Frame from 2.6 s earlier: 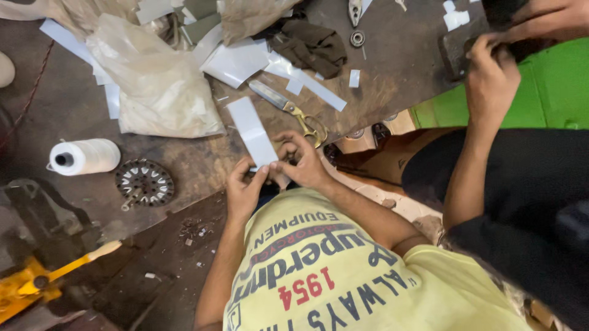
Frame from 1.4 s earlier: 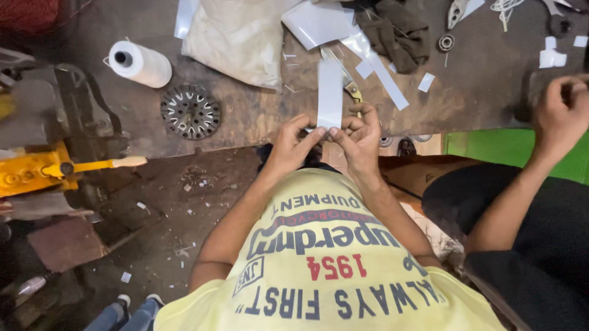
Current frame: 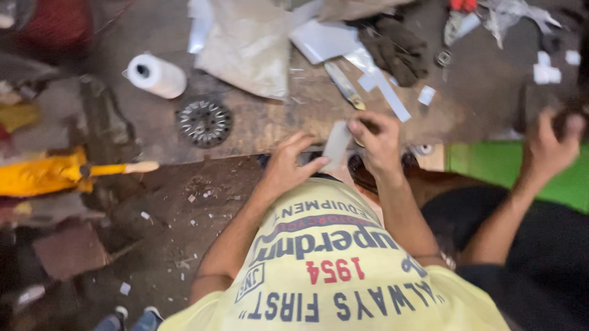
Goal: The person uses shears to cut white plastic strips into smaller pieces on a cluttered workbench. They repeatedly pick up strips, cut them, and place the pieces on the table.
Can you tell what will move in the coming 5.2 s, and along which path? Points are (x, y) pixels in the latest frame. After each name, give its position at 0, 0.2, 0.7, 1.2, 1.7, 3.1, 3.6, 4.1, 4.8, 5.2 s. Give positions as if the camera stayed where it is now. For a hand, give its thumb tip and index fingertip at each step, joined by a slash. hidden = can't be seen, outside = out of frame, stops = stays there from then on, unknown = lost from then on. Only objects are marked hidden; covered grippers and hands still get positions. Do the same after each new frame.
long white plastic strip: (337, 144) (326, 143) (322, 173) (315, 169) (321, 165) (303, 139) (324, 121) (334, 109) (333, 108) (329, 109)
small white plastic piece: hidden hidden hidden hidden hidden (281, 111) (278, 122) (305, 151) (319, 153) (322, 151)
left hand: (323, 162)/(318, 145) (321, 152)/(320, 143) (324, 164)/(325, 154) (312, 155)/(309, 144) (304, 150)/(302, 137) (293, 105)/(293, 105) (285, 123)/(283, 112) (304, 151)/(303, 145) (312, 158)/(313, 153) (315, 153)/(316, 147)
right hand: (350, 126)/(350, 121) (340, 143)/(338, 138) (335, 150)/(337, 149) (321, 143)/(319, 142) (341, 134)/(341, 131) (318, 155)/(313, 146) (337, 136)/(337, 130) (341, 127)/(344, 119) stops

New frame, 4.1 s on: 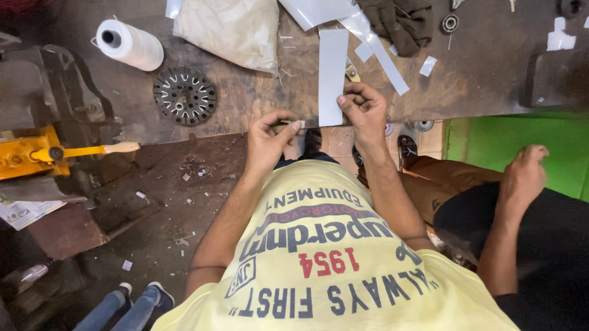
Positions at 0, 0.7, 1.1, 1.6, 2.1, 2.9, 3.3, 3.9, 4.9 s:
gold-handled shears: (351, 72) (351, 72) (351, 72) (351, 72) (351, 72) (351, 72) (363, 104) (366, 117) (347, 139)
long white plastic strip: (332, 77) (331, 76) (327, 78) (322, 76) (321, 82) (325, 77) (328, 74) (316, 69) (324, 75)
small white plastic piece: (299, 124) (314, 126) (318, 125) (320, 126) (319, 127) (321, 125) (323, 132) (312, 123) (321, 115)
left hand: (298, 124)/(297, 118) (307, 132)/(308, 126) (310, 127)/(311, 120) (312, 129)/(310, 121) (309, 131)/(306, 121) (312, 129)/(310, 121) (313, 134)/(311, 124) (301, 129)/(299, 118) (311, 120)/(308, 113)
right hand: (339, 98)/(342, 88) (339, 99)/(342, 88) (336, 100)/(339, 90) (344, 103)/(343, 90) (548, 165)/(552, 162) (465, 155)/(463, 149) (358, 115)/(357, 97) (371, 145)/(359, 150) (350, 197)/(336, 172)

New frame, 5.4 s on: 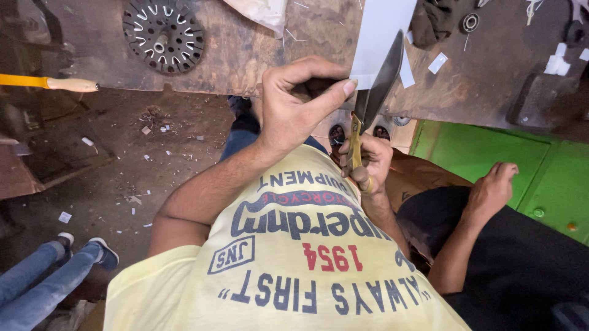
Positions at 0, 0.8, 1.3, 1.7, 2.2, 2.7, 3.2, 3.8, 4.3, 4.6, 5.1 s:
gold-handled shears: (361, 118) (360, 118) (364, 113) (364, 111) (356, 111) (345, 120) (349, 120) (347, 119) (353, 119) stops
long white plastic strip: (382, 35) (387, 37) (386, 22) outside outside outside outside (398, 11) (406, 13) (404, 19) outside
small white plastic piece: (363, 82) (366, 83) (311, 73) (310, 57) (309, 62) (309, 67) (308, 72) (316, 86) (319, 89) (313, 96) (314, 61)
left hand: (348, 86)/(349, 77) (352, 88)/(354, 77) (303, 75)/(310, 57) (309, 46)/(324, 40) (332, 70)/(345, 18) (347, 68)/(341, 55) (355, 50)/(340, 39) (364, 69)/(353, 61) (369, 75)/(359, 66) (365, 89)/(361, 56) (371, 42)/(357, 41)
right hand: (364, 178)/(344, 150) (340, 156)/(345, 154) (340, 152)/(345, 152) (339, 148)/(343, 147) (341, 143)/(345, 140) (333, 148)/(338, 145) (326, 151)/(338, 148) (341, 160)/(341, 144) (335, 146)/(344, 143) stops

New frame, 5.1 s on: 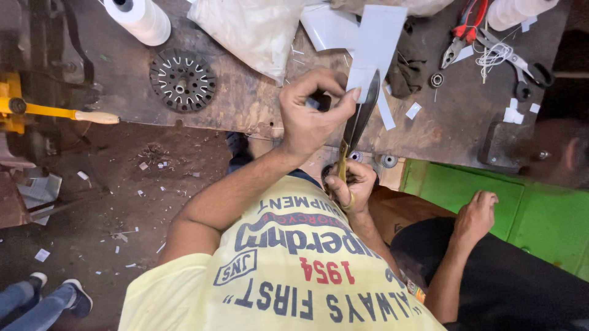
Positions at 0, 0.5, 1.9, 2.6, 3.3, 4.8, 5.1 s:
gold-handled shears: (346, 145) (347, 146) (346, 150) (349, 147) (352, 145) (340, 104) (317, 92)
long white plastic strip: (375, 51) (379, 54) (368, 74) (372, 79) (371, 89) (297, 77) (264, 115)
small white plastic piece: (312, 104) (314, 106) (313, 95) (316, 106) (318, 113) hidden (238, 120)
left hand: (356, 92)/(345, 91) (354, 92)/(350, 77) (356, 84)/(340, 94) (359, 90)/(356, 72) (359, 99)/(355, 80) (294, 77)/(290, 55) (262, 112)/(257, 94)
right hand: (328, 175)/(333, 179) (334, 177)/(334, 176) (328, 172)/(333, 177) (333, 175)/(336, 176) (332, 166)/(338, 175) (338, 134)/(346, 125) (358, 179)/(335, 153)

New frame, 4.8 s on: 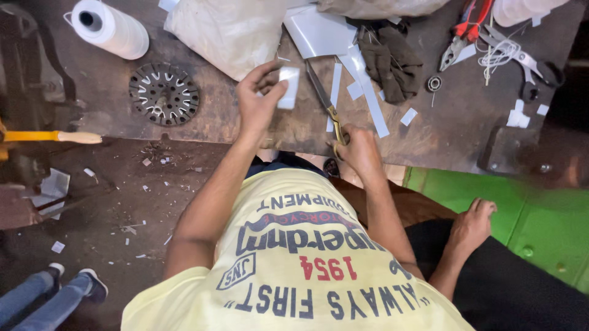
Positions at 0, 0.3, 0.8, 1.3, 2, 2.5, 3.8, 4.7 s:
long white plastic strip: (288, 88) (257, 128) (241, 145) (244, 143) (259, 154) (260, 153) (290, 124) (281, 112)
small white plastic piece: hidden (231, 134) (216, 154) (218, 149) (233, 156) (233, 159) hidden hidden
left hand: (285, 88)/(279, 66) (255, 124)/(249, 107) (237, 141)/(230, 124) (241, 140)/(235, 121) (257, 151)/(255, 133) (256, 153)/(252, 133) (284, 151)/(282, 140) (282, 149)/(266, 136)
right hand: (333, 142)/(341, 132) (350, 193)/(325, 168) (347, 226)/(312, 205) (332, 233)/(301, 204) (314, 227)/(296, 192) (329, 205)/(319, 169) (303, 144)/(301, 140) (291, 146)/(310, 136)

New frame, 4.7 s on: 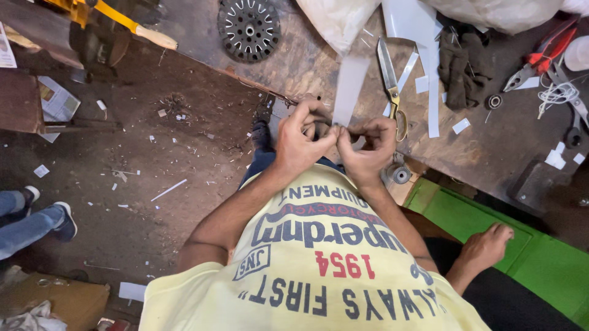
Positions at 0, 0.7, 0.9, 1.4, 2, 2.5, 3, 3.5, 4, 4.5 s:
gold-handled shears: (393, 94) (393, 94) (393, 94) (393, 94) (393, 94) (393, 94) (380, 106) (358, 168) (324, 155) (325, 157)
long white plastic strip: (349, 90) (356, 87) (352, 89) (341, 105) (331, 113) (328, 115) (330, 116) (332, 106) (339, 102) (337, 99)
small white plastic piece: hidden hidden (283, 142) (294, 148) (299, 129) (302, 127) (303, 125) (303, 115) (308, 112) (309, 114)
left hand: (336, 128)/(325, 110) (286, 133)/(294, 121) (286, 146)/(293, 133) (295, 140)/(295, 137) (299, 128)/(299, 125) (302, 127)/(299, 121) (302, 126)/(300, 119) (302, 116)/(300, 109) (307, 112)/(304, 106) (309, 113)/(306, 105)
right hand: (343, 129)/(368, 124) (345, 116)/(349, 113) (345, 121)/(348, 110) (318, 138)/(323, 109) (313, 150)/(314, 120) (334, 144)/(335, 121) (382, 136)/(385, 123) (376, 186)/(359, 194) (331, 177)/(329, 187) (324, 181)/(330, 188)

